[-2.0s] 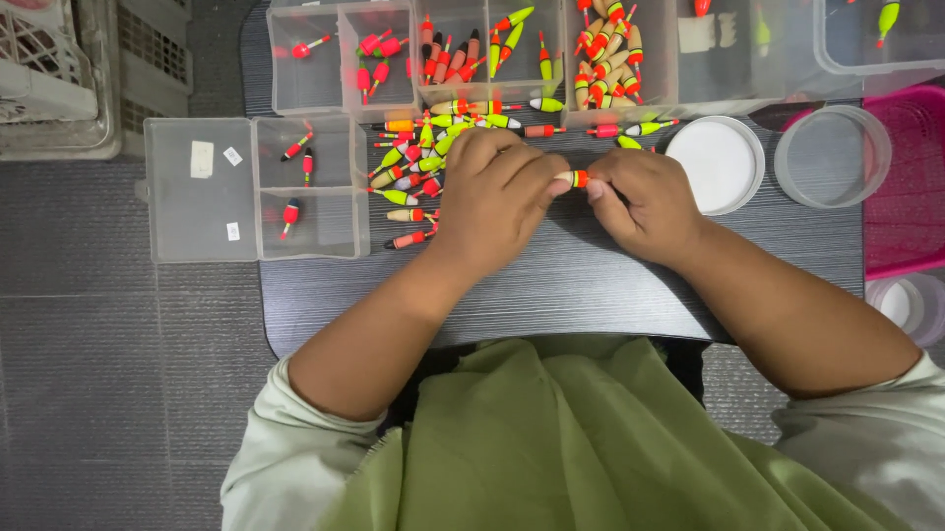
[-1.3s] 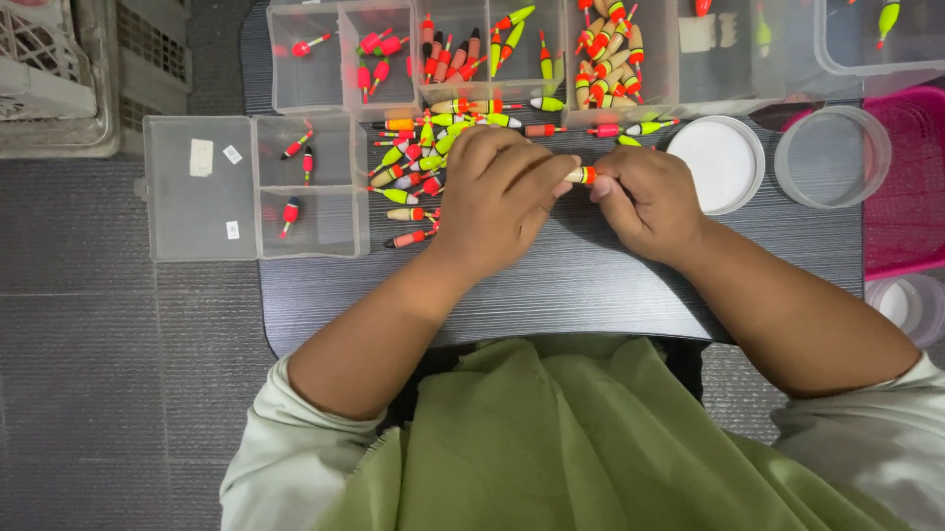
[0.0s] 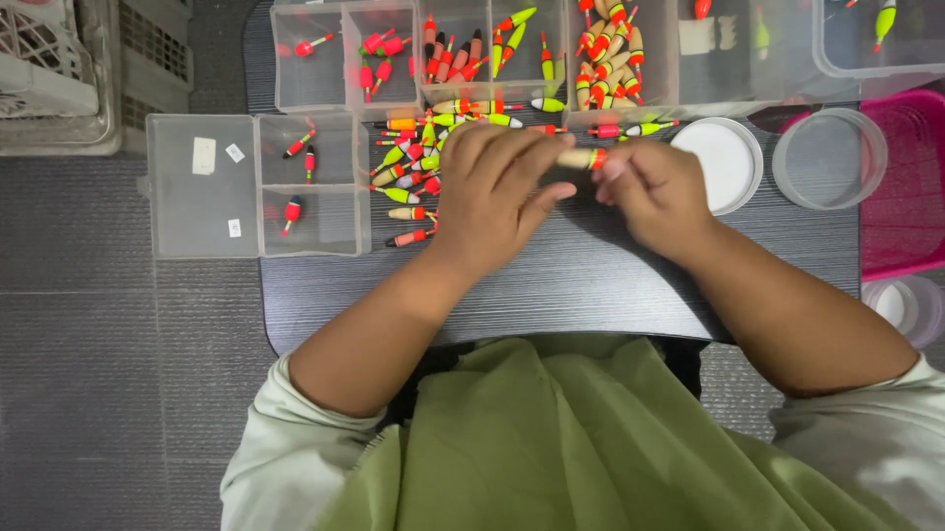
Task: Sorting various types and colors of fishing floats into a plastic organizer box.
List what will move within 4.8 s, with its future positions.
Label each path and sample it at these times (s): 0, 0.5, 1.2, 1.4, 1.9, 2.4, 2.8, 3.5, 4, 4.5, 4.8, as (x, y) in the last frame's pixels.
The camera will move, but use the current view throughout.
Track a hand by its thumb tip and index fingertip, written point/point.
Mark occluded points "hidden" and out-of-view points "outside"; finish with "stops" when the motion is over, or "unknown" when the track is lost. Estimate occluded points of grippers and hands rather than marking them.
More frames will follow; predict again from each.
small yellow and white float: (625, 140) (618, 152) (526, 192) stops
yellow and white float: (644, 128) (644, 128) (621, 137) (618, 137) (583, 180) (578, 185) stops
left hand: (577, 186)/(573, 136) (554, 176)/(540, 125) (547, 174)/(550, 143) (548, 183)/(563, 167) (562, 191)/(571, 157) (565, 187)/(565, 178) (562, 184)/(560, 174) stops
right hand: (609, 162)/(607, 177) (641, 154)/(650, 146) (648, 160)/(658, 123) (645, 156)/(649, 117) (591, 194)/(601, 167) (584, 195)/(590, 170) (589, 185)/(588, 178) (585, 180)/(587, 180) (577, 192)/(585, 168) (583, 190)/(594, 169) (580, 199)/(589, 164)

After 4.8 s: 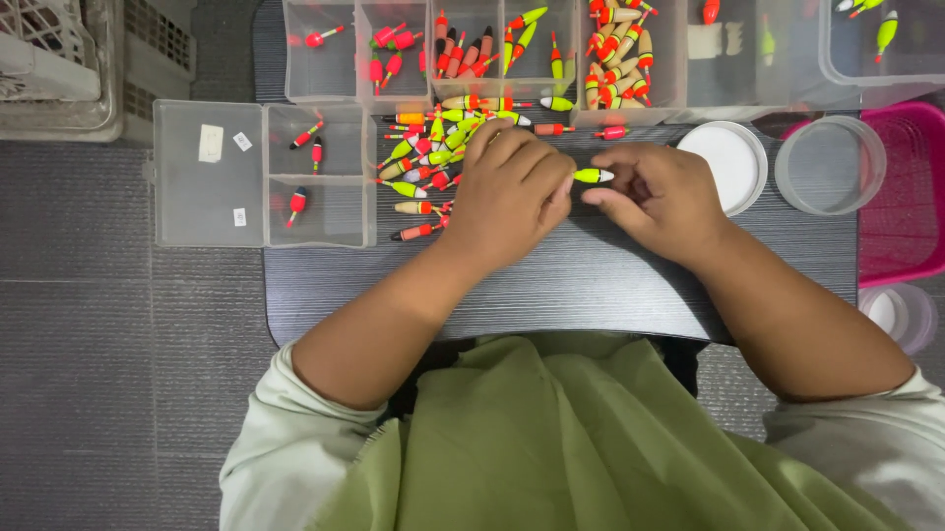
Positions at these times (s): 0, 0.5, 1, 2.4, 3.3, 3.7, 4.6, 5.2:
yellow and white float: (594, 176) (760, 60) (864, 36) stops
pink-red float with dark tip: (611, 133) (611, 133) (611, 133) (585, 175) stops
left hand: (574, 177)/(571, 169) (575, 175)/(566, 129) (576, 175)/(569, 130) (571, 173)/(568, 167) (572, 174)/(570, 168) (570, 174)/(569, 168) (572, 176)/(569, 168) (574, 181)/(571, 175)
right hand: (590, 197)/(599, 162) (769, 81)/(783, 78) (659, 142)/(674, 128) (585, 180)/(594, 162) (582, 191)/(596, 158) (583, 187)/(595, 163) (584, 187)/(600, 156) (585, 188)/(594, 164)

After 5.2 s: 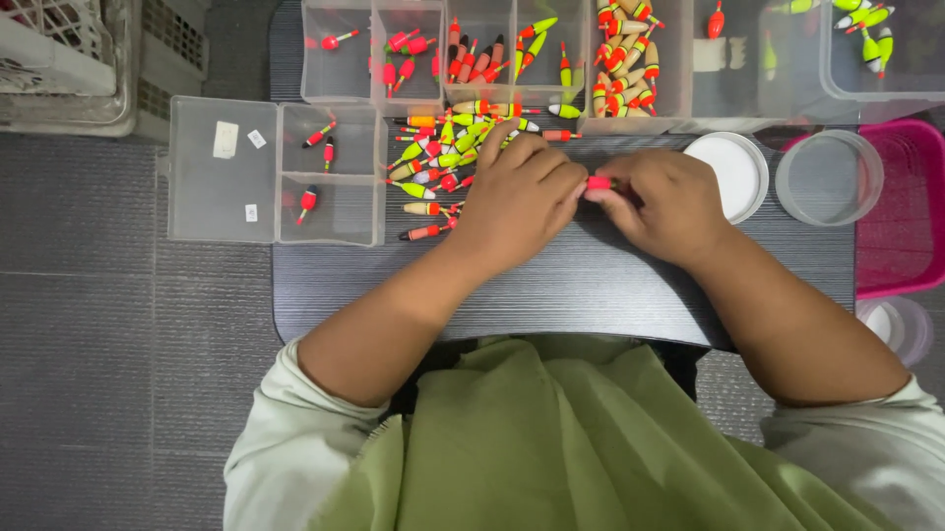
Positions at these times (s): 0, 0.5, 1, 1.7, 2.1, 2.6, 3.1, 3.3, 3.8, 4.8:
pink-red float with dark tip: (598, 183) (401, 78) stops
yellow and white float: hidden (479, 217) (515, 207) (589, 184) stops
left hand: (583, 184)/(579, 178) (392, 96)/(388, 62) (507, 207)/(513, 187) (564, 192)/(565, 191) (571, 191)/(566, 187) (570, 188)/(559, 189) stops

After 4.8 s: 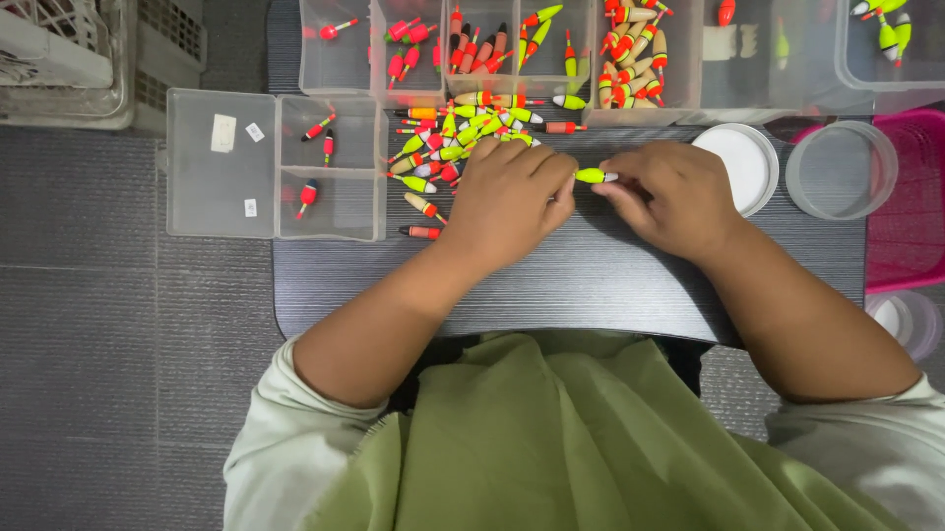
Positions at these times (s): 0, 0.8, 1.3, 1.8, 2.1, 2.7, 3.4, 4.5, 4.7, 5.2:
yellow and white float: (595, 176) (594, 178) (626, 150) (901, 36) stops
small orange float: hidden hidden hidden (672, 167) (671, 166) (617, 166) (598, 175) stops
left hand: (575, 176)/(562, 176) (573, 177)/(564, 175) (580, 173)/(580, 131) (569, 173)/(575, 128) (570, 174)/(576, 133) (588, 191)/(593, 155) (577, 177)/(570, 167) (582, 182)/(569, 181) stops
right hand: (600, 184)/(607, 162) (596, 185)/(607, 164) (635, 165)/(649, 150) (727, 130)/(753, 123) (675, 191)/(686, 141) (617, 175)/(627, 158) (597, 182)/(601, 165) stops

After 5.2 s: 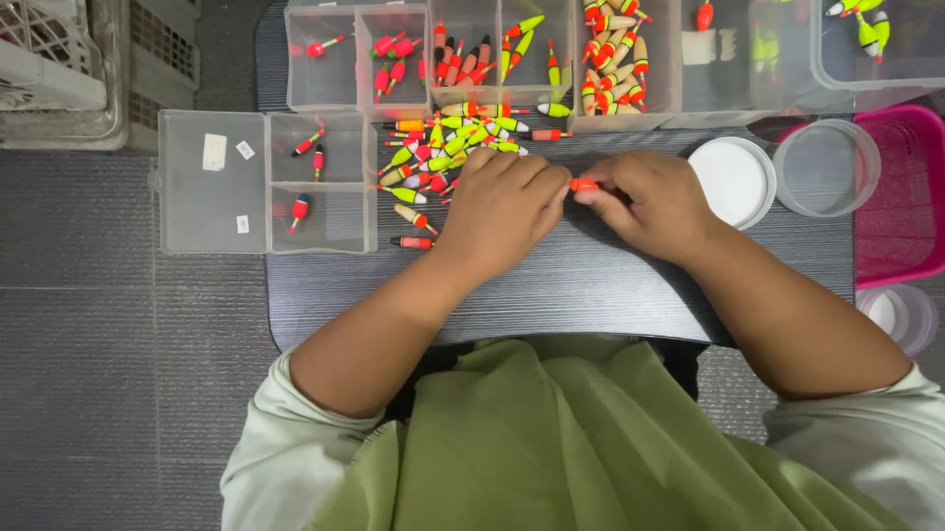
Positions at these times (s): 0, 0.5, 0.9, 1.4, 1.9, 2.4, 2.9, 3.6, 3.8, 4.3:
small orange float: (583, 184) (583, 183) (588, 177) (709, 16) stops
pink-red float with dark tip: hidden hidden hidden hidden (545, 172) (572, 186) stops
left hand: (567, 188)/(555, 186) (569, 188)/(555, 185) (561, 188)/(557, 167) (535, 201)/(537, 171) (537, 184)/(535, 159) (577, 202)/(573, 169) (578, 197)/(571, 170) (577, 194)/(573, 175) (580, 196)/(576, 169) (576, 188)/(572, 171)
right hand: (581, 193)/(589, 178) (583, 187)/(588, 179) (587, 189)/(592, 164) (676, 118)/(706, 72) (585, 191)/(583, 167) (587, 190)/(591, 185) (595, 190)/(593, 185) stops

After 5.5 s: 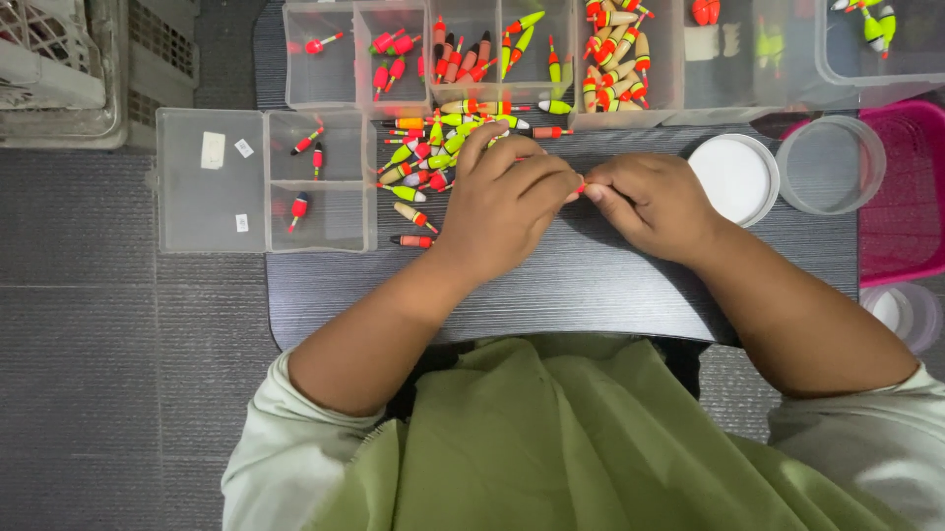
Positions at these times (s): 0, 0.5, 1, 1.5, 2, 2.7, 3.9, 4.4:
pink-red float with dark tip: (579, 187) (496, 128) (412, 67) (412, 67) (412, 67) hidden hidden hidden
slim salmon and red float: hidden (497, 162) (533, 151) (579, 181) (578, 182) (577, 174) stops
left hand: (578, 183)/(577, 180) (466, 123)/(457, 66) (525, 161)/(525, 137) (580, 186)/(577, 161) (583, 191)/(576, 163) (576, 181)/(571, 159) (566, 177)/(564, 160) (574, 181)/(567, 158)
right hand: (594, 184)/(585, 185) (591, 194)/(586, 176) (584, 186)/(582, 171) (597, 179)/(589, 174) (600, 178)/(586, 177) (594, 180)/(587, 171) (601, 176)/(589, 165) (605, 175)/(598, 165)

